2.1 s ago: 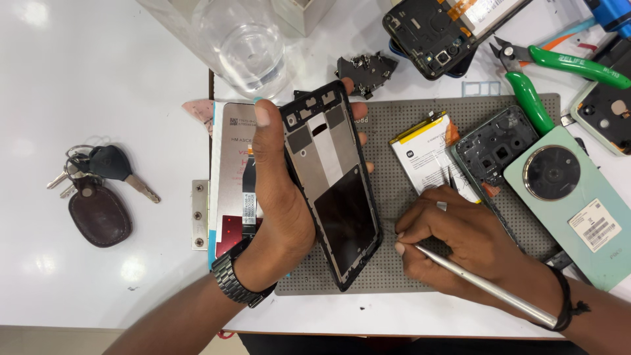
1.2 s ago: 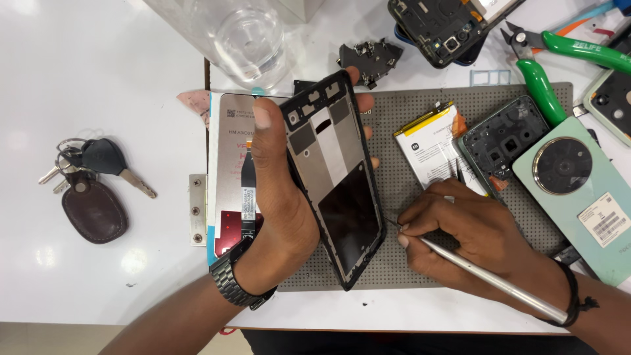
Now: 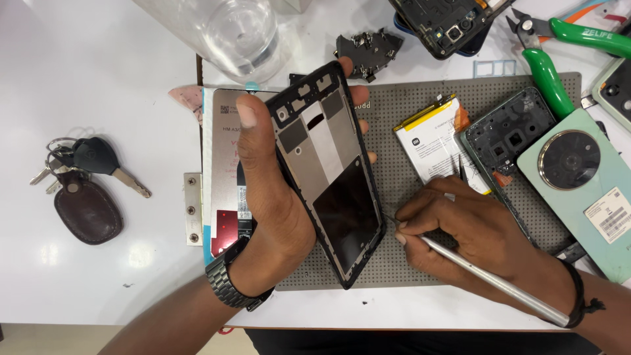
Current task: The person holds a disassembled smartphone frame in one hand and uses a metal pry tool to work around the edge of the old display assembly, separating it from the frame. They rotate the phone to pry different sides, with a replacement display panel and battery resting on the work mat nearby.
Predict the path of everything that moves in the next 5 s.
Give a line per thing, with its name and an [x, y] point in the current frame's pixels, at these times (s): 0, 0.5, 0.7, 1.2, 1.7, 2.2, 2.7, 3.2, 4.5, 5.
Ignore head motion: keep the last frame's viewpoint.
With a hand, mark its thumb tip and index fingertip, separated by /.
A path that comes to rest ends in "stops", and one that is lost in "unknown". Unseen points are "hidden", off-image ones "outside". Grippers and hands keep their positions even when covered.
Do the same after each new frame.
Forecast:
black smartphone frame: [329, 173] [329, 174] [327, 176] [326, 230] [317, 239] [320, 243] [324, 255] [327, 265] [335, 266] [324, 259]
silver metal pry tool: [482, 274] [482, 281] [476, 277] [470, 280] [470, 271] [471, 270] [469, 273] [472, 275] [470, 276] [469, 271]
left hand: [234, 100]/[343, 73] [231, 112]/[342, 72] [230, 143]/[330, 78] [240, 302]/[293, 129] [256, 257]/[271, 148] [236, 322]/[270, 168] [280, 202]/[281, 183] [279, 217]/[288, 207] [285, 231]/[301, 212] [277, 194]/[283, 199]

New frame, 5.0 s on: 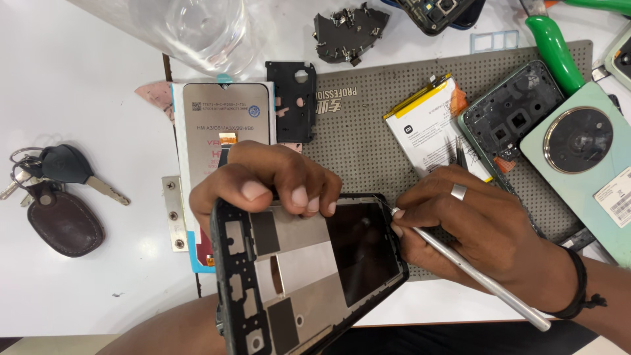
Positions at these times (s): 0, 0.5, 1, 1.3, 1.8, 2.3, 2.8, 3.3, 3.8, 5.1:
black smartphone frame: [309, 269] [313, 274] [308, 270] [310, 271] [310, 271] [310, 272] [311, 269] [307, 267] [313, 271] [324, 282]
left hand: [254, 200]/[259, 207] [251, 218]/[263, 202] [257, 203]/[263, 206] [257, 204]/[262, 203] [254, 198]/[260, 201] [250, 203]/[254, 196] [249, 200]/[261, 200] [244, 209]/[254, 203] [245, 217]/[256, 197] [262, 244]/[272, 219]
right hand: [395, 227]/[413, 219] [401, 233]/[410, 220] [400, 227]/[411, 218] [396, 228]/[414, 217] [399, 235]/[409, 221] [401, 232]/[410, 222] [398, 238]/[408, 221] [400, 232]/[412, 224] [398, 240]/[408, 224] [399, 243]/[411, 224]

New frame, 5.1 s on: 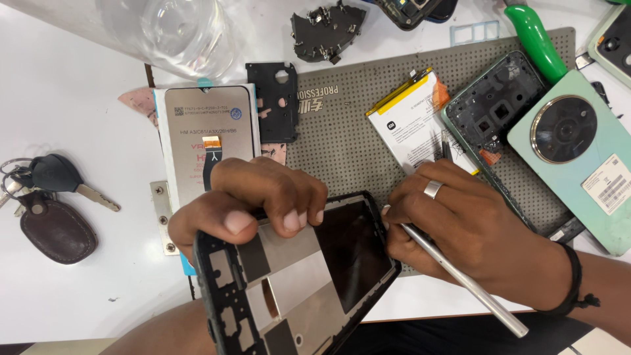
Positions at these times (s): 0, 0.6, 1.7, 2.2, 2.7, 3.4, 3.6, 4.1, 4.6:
black smartphone frame: [301, 282] [298, 279] [301, 279] [314, 289] [326, 300] [276, 139] [303, 146] [323, 157] [327, 168]
silver metal pry tool: [454, 272] [452, 268] [457, 266] [456, 271] [472, 269] [488, 276] [476, 282] [467, 290] [466, 292]
left hand: [238, 247]/[247, 222] [245, 252]/[250, 218] [244, 251]/[248, 217] [253, 272]/[265, 252] [276, 310]/[282, 287] [161, 117]/[242, 59] [209, 91]/[317, 70] [266, 74]/[345, 79] [284, 85]/[341, 76]
right hand: [388, 239]/[397, 220] [390, 229]/[398, 219] [387, 233]/[395, 217] [393, 238]/[400, 220] [401, 226]/[410, 217] [396, 230]/[414, 223] [395, 245]/[405, 233] [404, 263]/[401, 256] [395, 256]/[399, 254]

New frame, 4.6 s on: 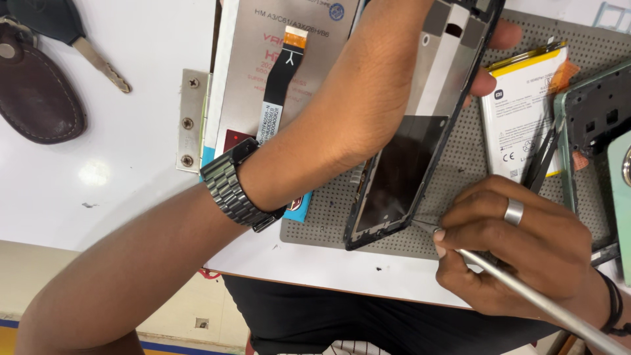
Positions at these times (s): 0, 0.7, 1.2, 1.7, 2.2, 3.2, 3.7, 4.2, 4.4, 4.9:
black smartphone frame: [422, 118] [426, 132] [430, 135] [430, 133] [427, 133] [432, 133] stops
silver metal pry tool: [523, 291] [465, 302] [467, 288] [494, 290] [470, 295] [491, 293] [481, 290] [475, 291] [481, 289] [494, 292]
left hand: outside/[482, 10] [438, 32]/[469, 7] [437, 42]/[473, 5] [425, 29]/[469, 21] [418, 39]/[464, 27] [433, 29]/[467, 23] [435, 32]/[472, 27] [432, 33]/[470, 24] stops
right hand: [439, 238]/[452, 237] [428, 246]/[444, 249] [425, 248]/[448, 250] [429, 246]/[457, 252] [423, 240]/[446, 245] [430, 250]/[455, 253] [423, 242]/[453, 246] [421, 250]/[451, 252] [425, 247]/[455, 247] [426, 256]/[452, 255]

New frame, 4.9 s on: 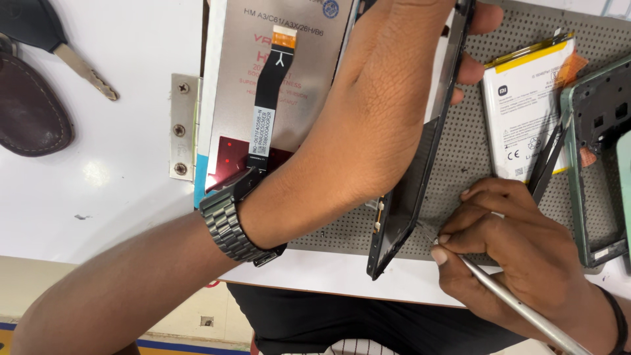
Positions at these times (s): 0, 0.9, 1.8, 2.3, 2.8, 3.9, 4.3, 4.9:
black smartphone frame: [434, 133] [429, 133] [425, 132] [431, 132] [431, 132] [462, 120] [463, 112] [466, 100]
silver metal pry tool: [501, 294] [510, 290] [520, 295] [524, 296] [521, 293] [536, 272] [533, 263] [533, 262]
left hand: [436, 26]/[474, 14] [428, 27]/[471, 21] [450, 23]/[476, 26] [433, 17]/[476, 12] [433, 10]/[475, 21] [462, 96]/[499, 72] [478, 100]/[515, 62] [473, 107]/[504, 55]
right hand: [429, 258]/[456, 256] [436, 251]/[456, 241] [433, 252]/[457, 245] [436, 254]/[460, 250] [439, 253]/[463, 244] [459, 224]/[481, 205] [450, 211]/[469, 191] [452, 211]/[474, 198]

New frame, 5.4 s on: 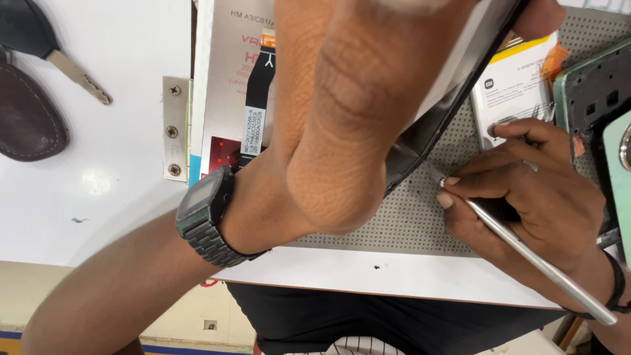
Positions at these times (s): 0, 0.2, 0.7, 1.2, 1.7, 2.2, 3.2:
black smartphone frame: [452, 84] [460, 83] [434, 77] [442, 77] [444, 76] [446, 75] [450, 74]
silver metal pry tool: [523, 249] [505, 254] [506, 255] [494, 258] [498, 258] [521, 256] [520, 246]
left hand: [430, 107]/[455, 66] [434, 101]/[461, 61] [417, 122]/[438, 68] [420, 95]/[450, 56] [418, 90]/[442, 40] [447, 105]/[472, 51] [426, 98]/[456, 52]

